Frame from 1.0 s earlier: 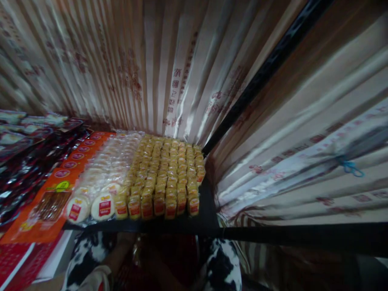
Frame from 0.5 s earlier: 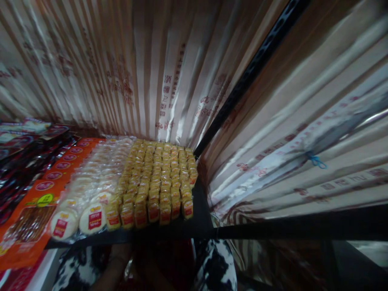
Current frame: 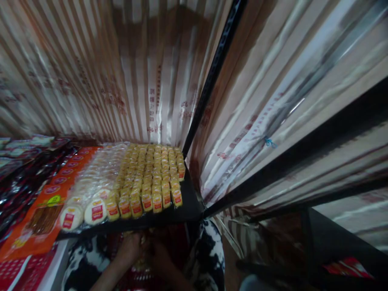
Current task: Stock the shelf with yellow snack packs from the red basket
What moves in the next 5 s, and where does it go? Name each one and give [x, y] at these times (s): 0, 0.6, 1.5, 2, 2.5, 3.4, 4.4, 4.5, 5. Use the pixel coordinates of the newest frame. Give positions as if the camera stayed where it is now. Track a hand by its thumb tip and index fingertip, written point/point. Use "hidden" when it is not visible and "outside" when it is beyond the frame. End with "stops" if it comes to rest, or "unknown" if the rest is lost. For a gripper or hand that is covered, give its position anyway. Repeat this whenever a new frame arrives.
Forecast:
yellow snack pack with red label: [144, 241] [168, 226] [184, 180] [185, 176] [183, 178] stops
left hand: [144, 241]/[144, 239] [171, 230]/[173, 225] [185, 178]/[185, 171] [185, 176]/[186, 170] [182, 173]/[183, 172] [182, 210]/[187, 210] [153, 266]/[162, 260] [147, 264]/[155, 257] unknown
right hand: [144, 254]/[141, 245] [172, 235]/[167, 223] [182, 210]/[178, 201] [186, 195]/[185, 185] [185, 191]/[182, 181] [181, 209]/[183, 200] [174, 219]/[174, 210] [162, 236]/[158, 231] [139, 264]/[132, 263]

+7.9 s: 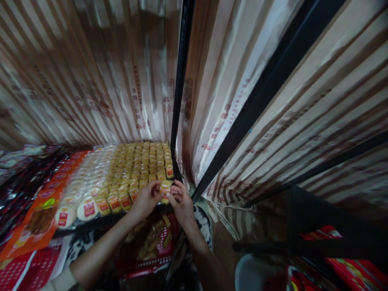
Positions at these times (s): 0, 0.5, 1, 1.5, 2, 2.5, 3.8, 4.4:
yellow snack pack with red label: [166, 189] [174, 175] [173, 175] stops
left hand: [163, 193]/[163, 185] [172, 173]/[177, 168] [172, 172]/[173, 172] [171, 170]/[173, 171] [171, 170]/[172, 170] [168, 197]/[174, 196] [142, 237]/[140, 235] [131, 239]/[135, 240]
right hand: [168, 194]/[173, 181] [178, 179]/[177, 173] [174, 187]/[176, 176] [174, 187]/[173, 175] [175, 188]/[173, 177] [174, 192]/[173, 183] [135, 241]/[136, 245] [148, 233]/[147, 228]

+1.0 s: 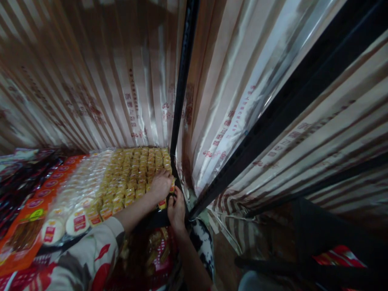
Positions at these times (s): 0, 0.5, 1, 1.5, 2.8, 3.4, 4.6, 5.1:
yellow snack pack with red label: hidden hidden hidden hidden hidden [133, 255] [163, 205] [175, 191]
left hand: [171, 182]/[172, 181] [170, 180]/[172, 180] [169, 180]/[171, 180] [166, 212]/[172, 211] [137, 251]/[135, 248] [124, 257]/[129, 257] [161, 206]/[161, 194] [172, 190]/[173, 188]
right hand: [172, 198]/[175, 186] [173, 197]/[172, 184] [173, 198]/[172, 186] [172, 204]/[171, 193] [129, 256]/[130, 260] [144, 249]/[143, 242] [166, 233]/[166, 217] [172, 212]/[173, 198]

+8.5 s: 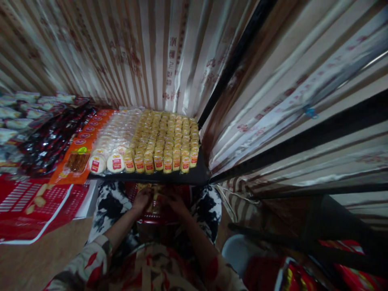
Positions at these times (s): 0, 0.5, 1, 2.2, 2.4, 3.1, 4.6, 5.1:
yellow snack pack with red label: [156, 194] [172, 197] [190, 184] [195, 165] stops
left hand: [151, 194]/[153, 192] [170, 200]/[167, 194] [188, 192]/[185, 185] [183, 179]/[188, 172] [183, 179]/[188, 172] [178, 187]/[186, 185] unknown
right hand: [163, 198]/[163, 197] [181, 193]/[179, 187] [192, 188]/[191, 179] [196, 169]/[199, 161] [196, 169]/[198, 161] [196, 173]/[199, 164] unknown

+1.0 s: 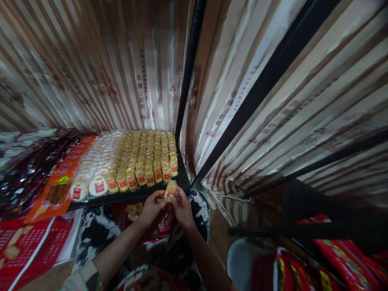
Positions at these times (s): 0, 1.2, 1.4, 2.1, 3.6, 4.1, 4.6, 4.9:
yellow snack pack with red label: [171, 191] [175, 173] stops
left hand: [168, 199]/[167, 194] [166, 189]/[170, 181] [166, 188]/[170, 181] [161, 197]/[168, 193] unknown
right hand: [171, 194]/[171, 187] [177, 177]/[179, 169] [176, 177]/[178, 169] [176, 180]/[178, 171] unknown

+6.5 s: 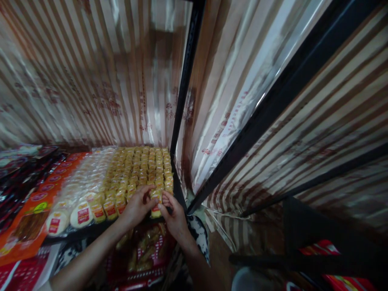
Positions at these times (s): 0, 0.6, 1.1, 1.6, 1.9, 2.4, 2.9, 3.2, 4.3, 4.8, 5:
yellow snack pack with red label: [156, 204] [168, 155] [174, 155] [176, 155] [174, 155] [174, 155] hidden hidden [170, 157] stops
left hand: [158, 198]/[158, 188] [168, 154]/[167, 150] [176, 156]/[176, 154] [176, 155]/[177, 155] [174, 156]/[176, 156] [173, 154]/[175, 155] unknown
right hand: [159, 204]/[160, 192] [170, 191]/[175, 180] stops

